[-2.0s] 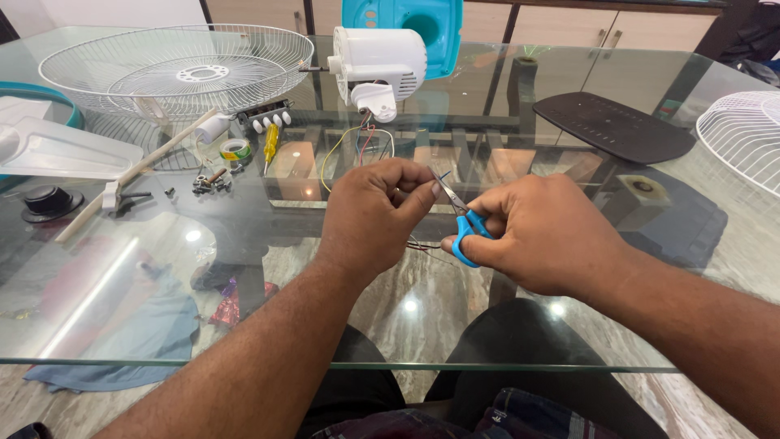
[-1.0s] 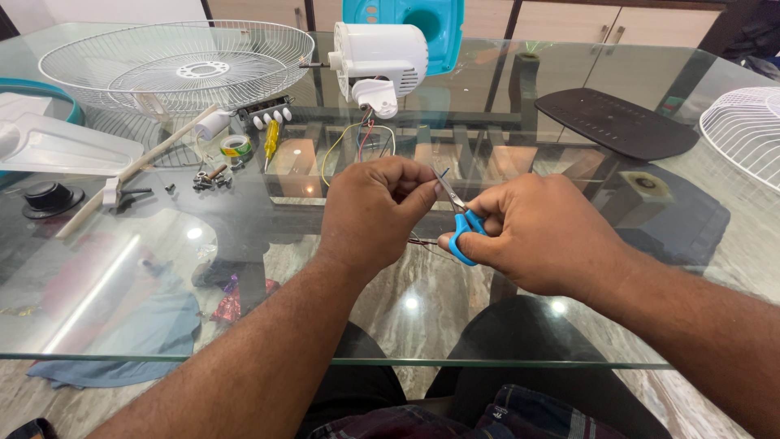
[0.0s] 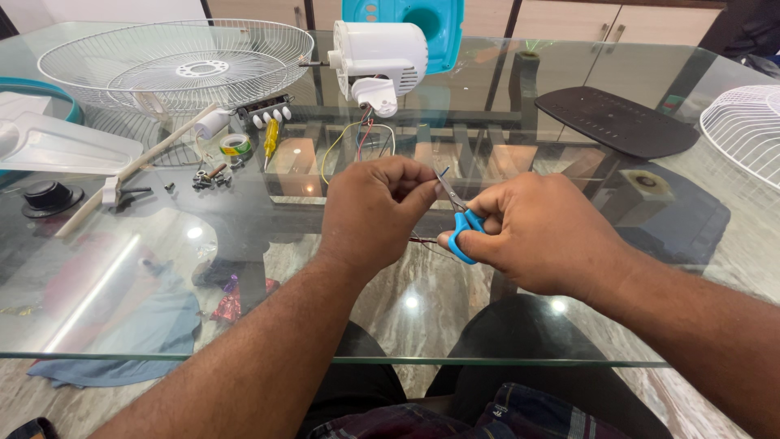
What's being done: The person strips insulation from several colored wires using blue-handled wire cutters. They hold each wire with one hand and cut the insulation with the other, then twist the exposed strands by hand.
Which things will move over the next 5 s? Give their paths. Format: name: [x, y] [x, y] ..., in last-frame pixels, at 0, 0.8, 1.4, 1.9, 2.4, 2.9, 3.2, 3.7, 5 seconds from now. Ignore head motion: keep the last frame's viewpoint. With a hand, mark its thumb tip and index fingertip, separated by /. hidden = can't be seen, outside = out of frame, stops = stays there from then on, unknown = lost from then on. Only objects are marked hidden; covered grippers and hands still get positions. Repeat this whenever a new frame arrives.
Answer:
blue-handled scissors: [462, 215] [460, 219] [460, 219] [459, 217] [460, 218] [460, 219] [460, 220] [472, 212] [483, 201]
right hand: [448, 244]/[481, 253] [443, 244]/[477, 251] [441, 246]/[480, 257] [441, 245]/[479, 252] [439, 246]/[479, 251] [441, 246]/[479, 252] [440, 247]/[476, 256] [471, 248]/[484, 235] [479, 233]/[478, 200]

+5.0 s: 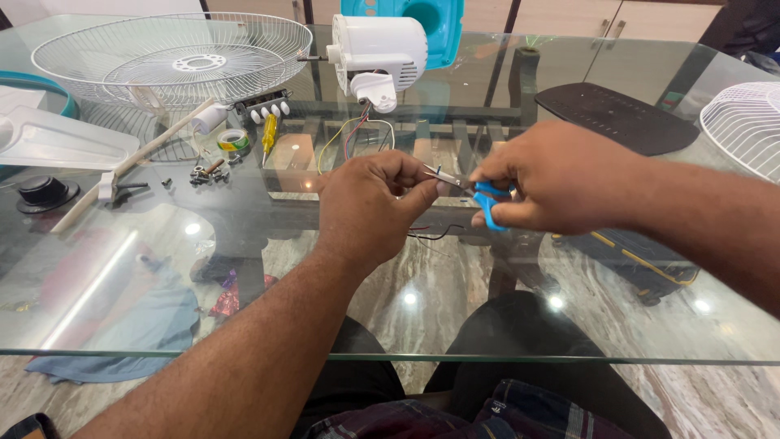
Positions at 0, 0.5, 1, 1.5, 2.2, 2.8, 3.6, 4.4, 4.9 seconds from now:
blue-handled scissors: [479, 194] [499, 199] [524, 203] hidden hidden hidden hidden hidden hidden
thin blue motor wire: [435, 177] [434, 175] [433, 174] [439, 189] [441, 199] [440, 197] [442, 191] [442, 199] [432, 198]
left hand: [439, 187]/[428, 188] [436, 185]/[426, 184] [432, 183]/[427, 184] [442, 197]/[434, 198] [440, 204]/[429, 209] [430, 197]/[423, 201] [438, 197]/[431, 204] [435, 204]/[428, 210] [438, 200]/[433, 203]
right hand: [475, 226]/[474, 192] [489, 224]/[501, 180] [552, 189]/[552, 195] [453, 194]/[444, 167] [448, 201]/[447, 202] [453, 195]/[453, 197] [455, 194]/[449, 193] [457, 194]/[456, 195] [467, 190]/[463, 193]

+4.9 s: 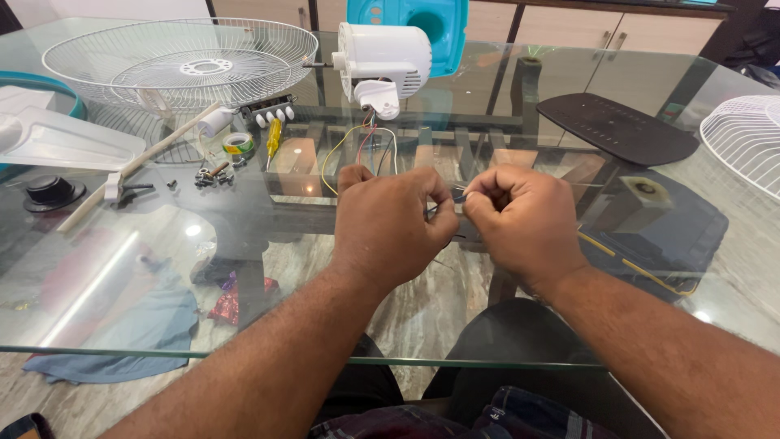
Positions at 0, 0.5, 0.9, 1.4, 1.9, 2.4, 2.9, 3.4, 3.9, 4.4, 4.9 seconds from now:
blue-handled scissors: hidden [504, 204] [511, 202] [511, 189] [482, 215] [470, 210] [474, 206] [471, 209] [468, 210] [466, 214] [460, 213]
thin blue motor wire: [439, 206] [435, 194] [440, 183] [440, 174] [441, 173] [439, 174] [440, 174] [438, 176] stops
left hand: [444, 208]/[439, 211] [439, 199]/[431, 204] [437, 189]/[432, 200] [437, 184]/[431, 186] [437, 181]/[431, 183] [438, 183]/[432, 181] [438, 182]/[436, 182] [437, 183]/[435, 185] [438, 182]/[436, 183] [436, 188]/[433, 187] [436, 192]/[431, 195]
right hand: [474, 198]/[469, 201] [517, 209]/[512, 201] [525, 207]/[510, 180] [514, 205]/[500, 190] [480, 244]/[463, 223] [469, 235]/[453, 219] [467, 231]/[460, 223] [460, 238]/[460, 240] [459, 236]/[460, 239] [448, 238]/[464, 249] [447, 222]/[468, 247]

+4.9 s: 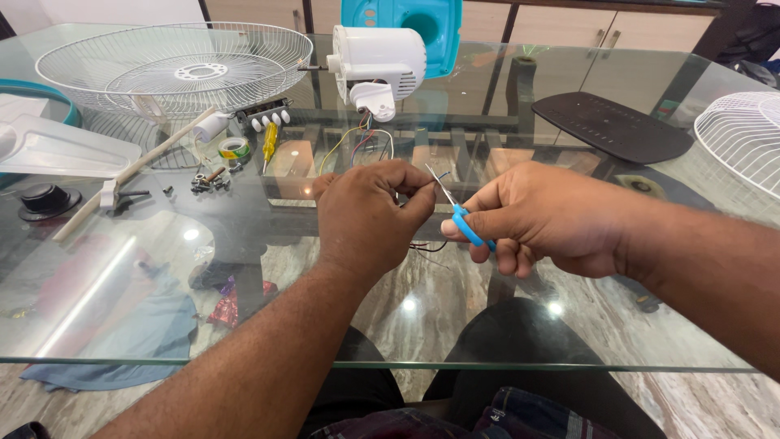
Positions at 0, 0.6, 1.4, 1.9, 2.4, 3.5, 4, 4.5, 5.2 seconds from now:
blue-handled scissors: [458, 213] [474, 205] [480, 181] [483, 196] [473, 215] stops
right hand: [445, 223]/[466, 248] [459, 241]/[480, 242] [492, 195]/[460, 165] [481, 230]/[471, 192] [461, 253]/[469, 247] [453, 243]/[466, 247] [445, 237]/[468, 250] stops

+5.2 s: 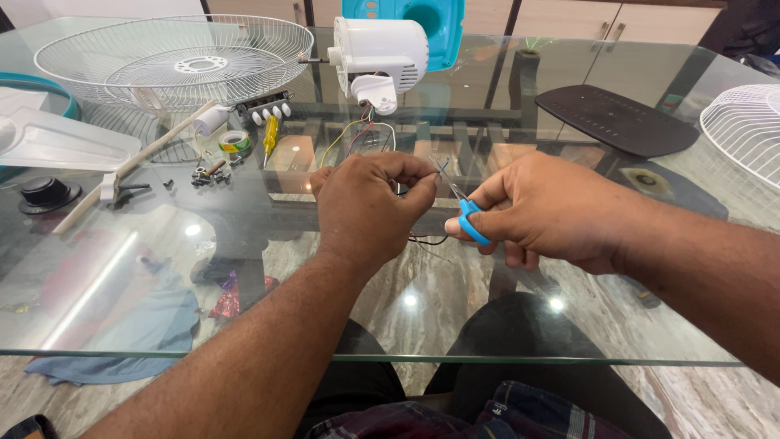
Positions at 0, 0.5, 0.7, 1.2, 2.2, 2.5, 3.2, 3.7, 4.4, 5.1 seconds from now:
blue-handled scissors: [466, 207] [469, 206] [466, 208] [464, 209] [445, 216] [446, 217] [465, 207] [535, 188] [532, 186] [520, 193]
thin blue motor wire: [436, 172] [436, 173] [436, 175] [436, 175] [430, 177] [430, 177] [418, 169] [431, 169] [436, 179] [437, 189]
left hand: [434, 182]/[433, 182] [437, 184]/[432, 188] [434, 183]/[430, 185] [434, 183]/[429, 186] [430, 184]/[418, 187] [430, 186]/[415, 189] [422, 178]/[418, 172] [429, 178]/[427, 179] [433, 181]/[433, 192] [436, 197]/[432, 201]
right hand: [443, 229]/[470, 247] [445, 233]/[472, 249] [443, 229]/[466, 248] [443, 232]/[471, 251] [430, 223]/[436, 253] [431, 221]/[438, 256] [446, 208]/[451, 228] [536, 211]/[559, 186] [533, 202]/[542, 180] [529, 196]/[524, 186]

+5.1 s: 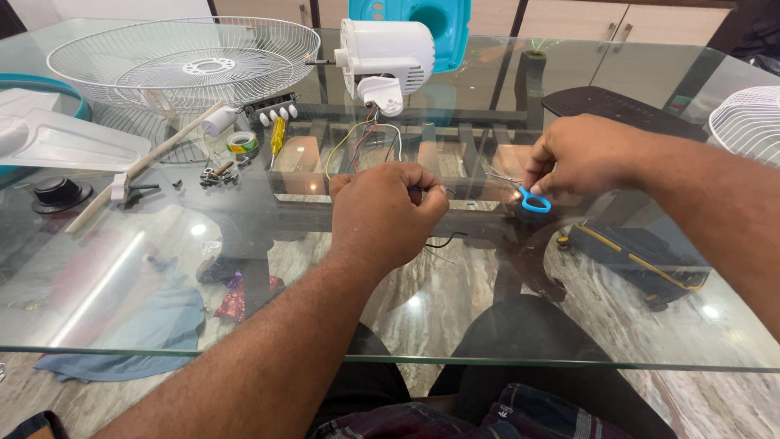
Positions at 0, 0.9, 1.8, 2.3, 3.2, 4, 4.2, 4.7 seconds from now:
left hand: [440, 197]/[436, 202] [443, 202]/[435, 207] [432, 179]/[427, 183] [448, 188]/[443, 189] [444, 192]/[443, 192] [449, 194]/[440, 205] [450, 192]/[447, 197] [446, 191]/[441, 197]
right hand: [532, 197]/[528, 187] [459, 197]/[456, 195] [474, 184]/[473, 145] [459, 165]/[462, 192] [459, 191]/[453, 205] [462, 202]/[468, 188] [473, 175]/[480, 187] [473, 171]/[475, 168]

